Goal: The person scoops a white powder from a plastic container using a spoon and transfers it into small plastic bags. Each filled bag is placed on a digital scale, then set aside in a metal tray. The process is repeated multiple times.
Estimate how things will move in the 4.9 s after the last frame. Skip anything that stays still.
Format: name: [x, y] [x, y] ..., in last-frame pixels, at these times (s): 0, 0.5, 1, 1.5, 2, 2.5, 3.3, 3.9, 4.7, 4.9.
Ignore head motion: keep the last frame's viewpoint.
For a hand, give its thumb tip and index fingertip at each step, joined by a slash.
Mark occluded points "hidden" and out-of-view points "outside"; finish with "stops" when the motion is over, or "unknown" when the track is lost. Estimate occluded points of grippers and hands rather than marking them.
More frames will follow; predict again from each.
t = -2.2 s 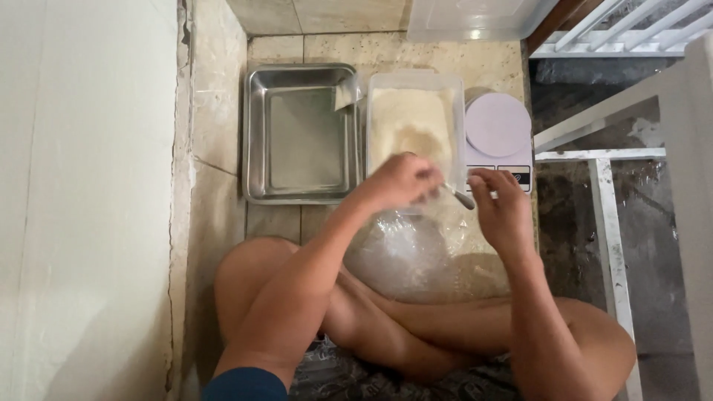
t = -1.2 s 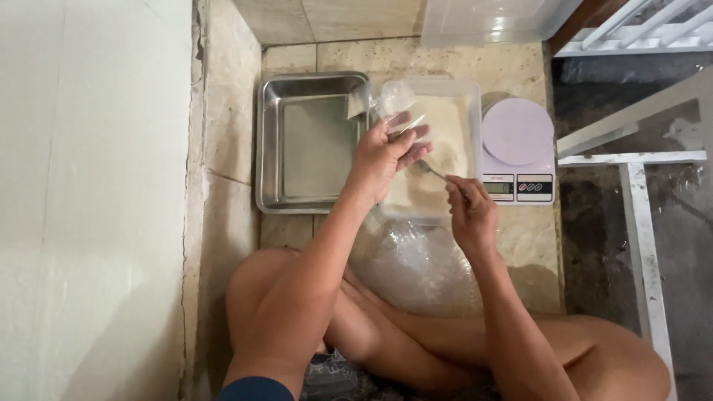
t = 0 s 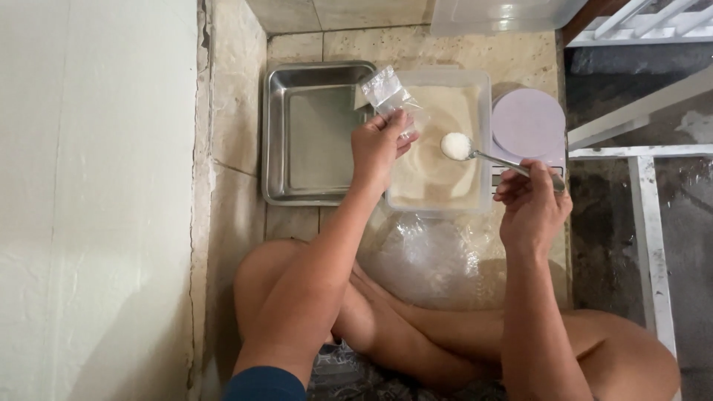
metal spoon: [498, 162] [488, 158] [480, 153] [481, 150] [485, 143] [482, 139] [508, 135] [480, 163] [484, 133] [498, 136]
small clear plastic bag: [390, 98] [398, 100] [405, 100] [413, 104] [422, 113] [427, 126] [423, 129] [410, 125] [421, 126] [420, 126]
left hand: [402, 107]/[404, 113] [407, 109]/[412, 120] [417, 112]/[420, 122] [419, 111]/[427, 129] [420, 115]/[424, 112] [408, 120]/[418, 116] [408, 125]/[415, 131] [398, 119]/[401, 126] [405, 121]/[412, 126] [402, 122]/[410, 128]
right hand: [537, 165]/[524, 164] [527, 161]/[515, 160] [518, 156]/[504, 154] [521, 156]/[506, 153] [527, 149]/[512, 145] [525, 144]/[509, 141] [557, 146]/[538, 144] [510, 161]/[499, 162] [519, 132]/[506, 135] [543, 140]/[532, 141]

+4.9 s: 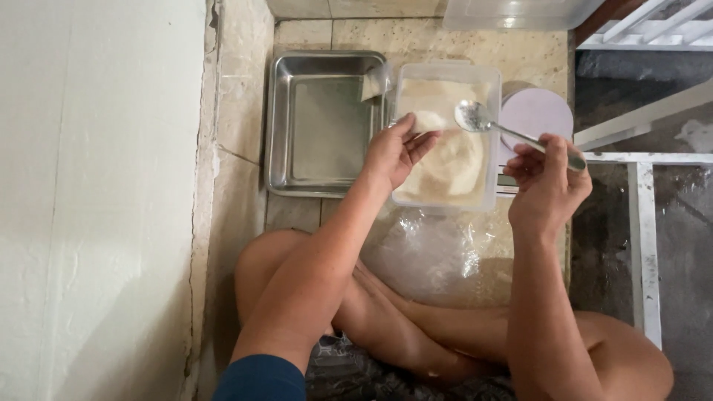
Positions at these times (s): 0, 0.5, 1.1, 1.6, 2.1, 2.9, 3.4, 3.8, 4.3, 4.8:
metal spoon: [513, 134] [471, 176] stops
small clear plastic bag: [430, 120] [443, 124] [533, 104] [540, 129] [542, 128] [542, 128] [540, 128] [475, 172] [445, 155] [448, 167]
left hand: [412, 115]/[419, 122] [432, 118]/[434, 125] [436, 130]/[436, 121] [439, 137]/[439, 128] [436, 138]/[437, 129] [446, 136]/[447, 128] [450, 144]/[455, 132] [470, 177]/[474, 169] [451, 150]/[446, 152] [453, 162]/[448, 169]
right hand: [557, 140]/[545, 141] [450, 135]/[474, 129] [556, 98]/[544, 105] [567, 154]/[559, 158] [416, 222]/[423, 224] [603, 157]/[588, 172] [562, 133]/[567, 129] [500, 151]/[502, 147] [453, 155]/[456, 160] [457, 160]/[459, 164]

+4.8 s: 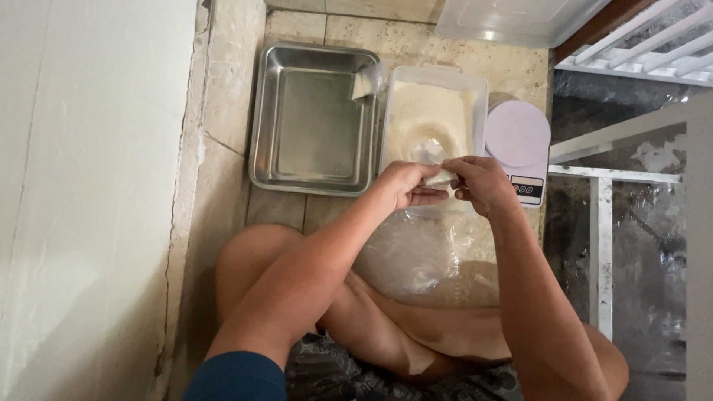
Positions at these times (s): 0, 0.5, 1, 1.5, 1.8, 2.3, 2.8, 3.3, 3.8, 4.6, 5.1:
small clear plastic bag: [437, 169] [441, 164] [497, 123] [521, 140] [524, 139] [524, 139] [524, 139] [515, 137] [442, 133] [437, 171] [435, 172]
left hand: [442, 165]/[436, 172] [447, 172]/[441, 167] [429, 146]/[420, 128] [428, 142]/[421, 129] [426, 137]/[420, 124] [432, 139]/[427, 127] [424, 137]/[425, 111] [454, 156]/[455, 139] [451, 153]/[443, 145] [435, 166]/[429, 169] [426, 155]/[418, 165]
right hand: [447, 163]/[448, 168] [452, 156]/[457, 158] [527, 117]/[522, 120] [552, 165]/[545, 170] [441, 186]/[443, 190] [419, 184]/[425, 183] [542, 151]/[560, 154] [540, 147]/[538, 147] [458, 147]/[464, 138] [445, 163]/[446, 166] [446, 165]/[449, 171]

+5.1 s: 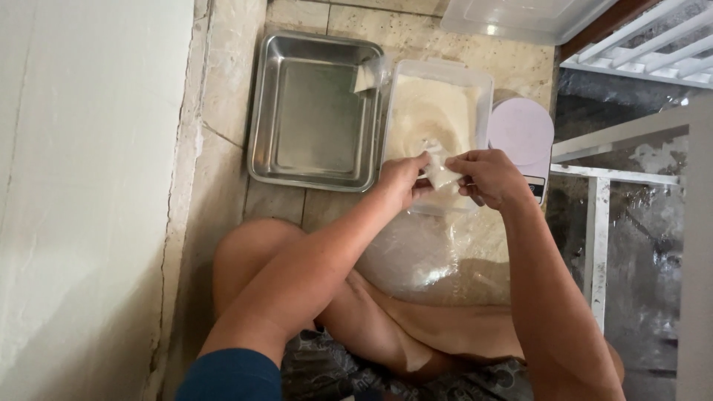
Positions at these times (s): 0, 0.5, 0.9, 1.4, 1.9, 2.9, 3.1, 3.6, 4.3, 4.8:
small clear plastic bag: [439, 168] [445, 170] [456, 148] [467, 133] [524, 135] [527, 133] [527, 133] [527, 133] [509, 116] [362, 68]
left hand: [429, 150]/[421, 160] [430, 155]/[431, 164] [443, 148]/[443, 145] [425, 150]/[421, 117] [428, 141]/[428, 123] [432, 137]/[427, 115] [436, 124]/[440, 125] [443, 139]/[444, 135] [442, 180]/[442, 176] [410, 167]/[411, 170]
right hand: [450, 161]/[453, 167] [454, 163]/[457, 168] [465, 152]/[466, 126] [488, 129]/[485, 121] [548, 153]/[550, 154] [412, 183]/[417, 187] [420, 178]/[429, 192] [469, 174]/[469, 176] [518, 106]/[514, 111] [376, 55]/[376, 59]

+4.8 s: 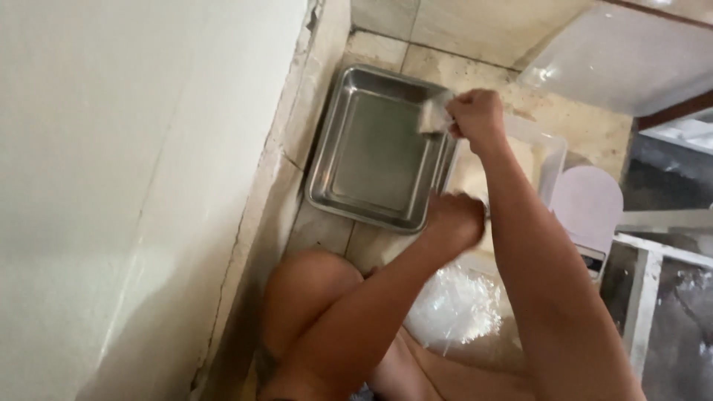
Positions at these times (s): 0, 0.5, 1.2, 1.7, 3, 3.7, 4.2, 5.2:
metal spoon: [506, 231] [506, 231] [506, 231] [506, 231] [506, 231] [501, 232] [498, 234] [545, 235]
small clear plastic bag: [437, 114] [439, 114] [422, 104] [423, 112] stops
small clear plastic bag: hidden hidden hidden hidden hidden [532, 251] [482, 171] [465, 167]
left hand: [470, 220]/[470, 221] [425, 146]/[420, 124] [417, 121]/[409, 97] [410, 129]/[400, 97] [488, 267]/[492, 249] [548, 254]/[538, 250] [497, 180]/[491, 178] [473, 170]/[469, 175]
right hand: [454, 105]/[452, 108] [459, 111]/[462, 99] [445, 99]/[419, 81] [560, 212]/[569, 204] [460, 308]/[460, 303] [551, 267]/[546, 266] [513, 261]/[529, 255] [591, 247]/[581, 248]

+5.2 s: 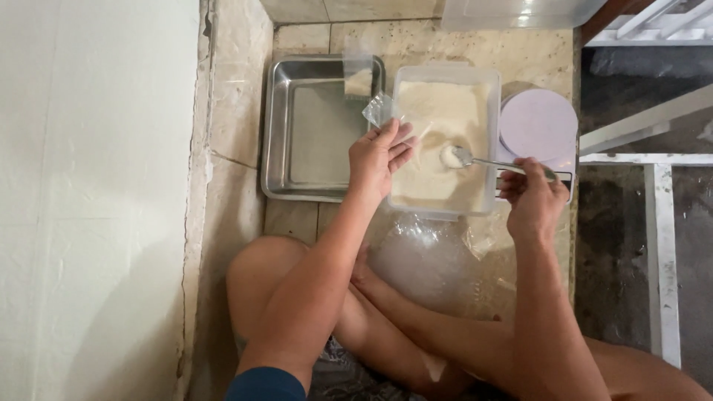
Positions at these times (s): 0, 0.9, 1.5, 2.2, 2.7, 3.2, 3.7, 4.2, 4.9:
metal spoon: [496, 165] [487, 155] [463, 153] [479, 166] [509, 155] [485, 151] [472, 167] [498, 154] [458, 173]
small clear plastic bag: [388, 117] [404, 119] [418, 145] [403, 136] [407, 139] [417, 140] [408, 138] [410, 139] [430, 144]
left hand: [393, 117]/[396, 124] [408, 121]/[407, 128] [405, 131]/[419, 128] [387, 126]/[401, 122] [391, 128]/[406, 124] [399, 133]/[415, 132] [399, 127]/[410, 130] [402, 131]/[411, 131] [423, 133]/[433, 138]
right hand: [527, 161]/[517, 164] [524, 155]/[509, 156] [493, 165]/[483, 165] [503, 161]/[492, 167] [549, 153]/[529, 159] [518, 161]/[503, 160] [499, 163]/[489, 169] [535, 155]/[520, 156] [468, 165]/[501, 142]

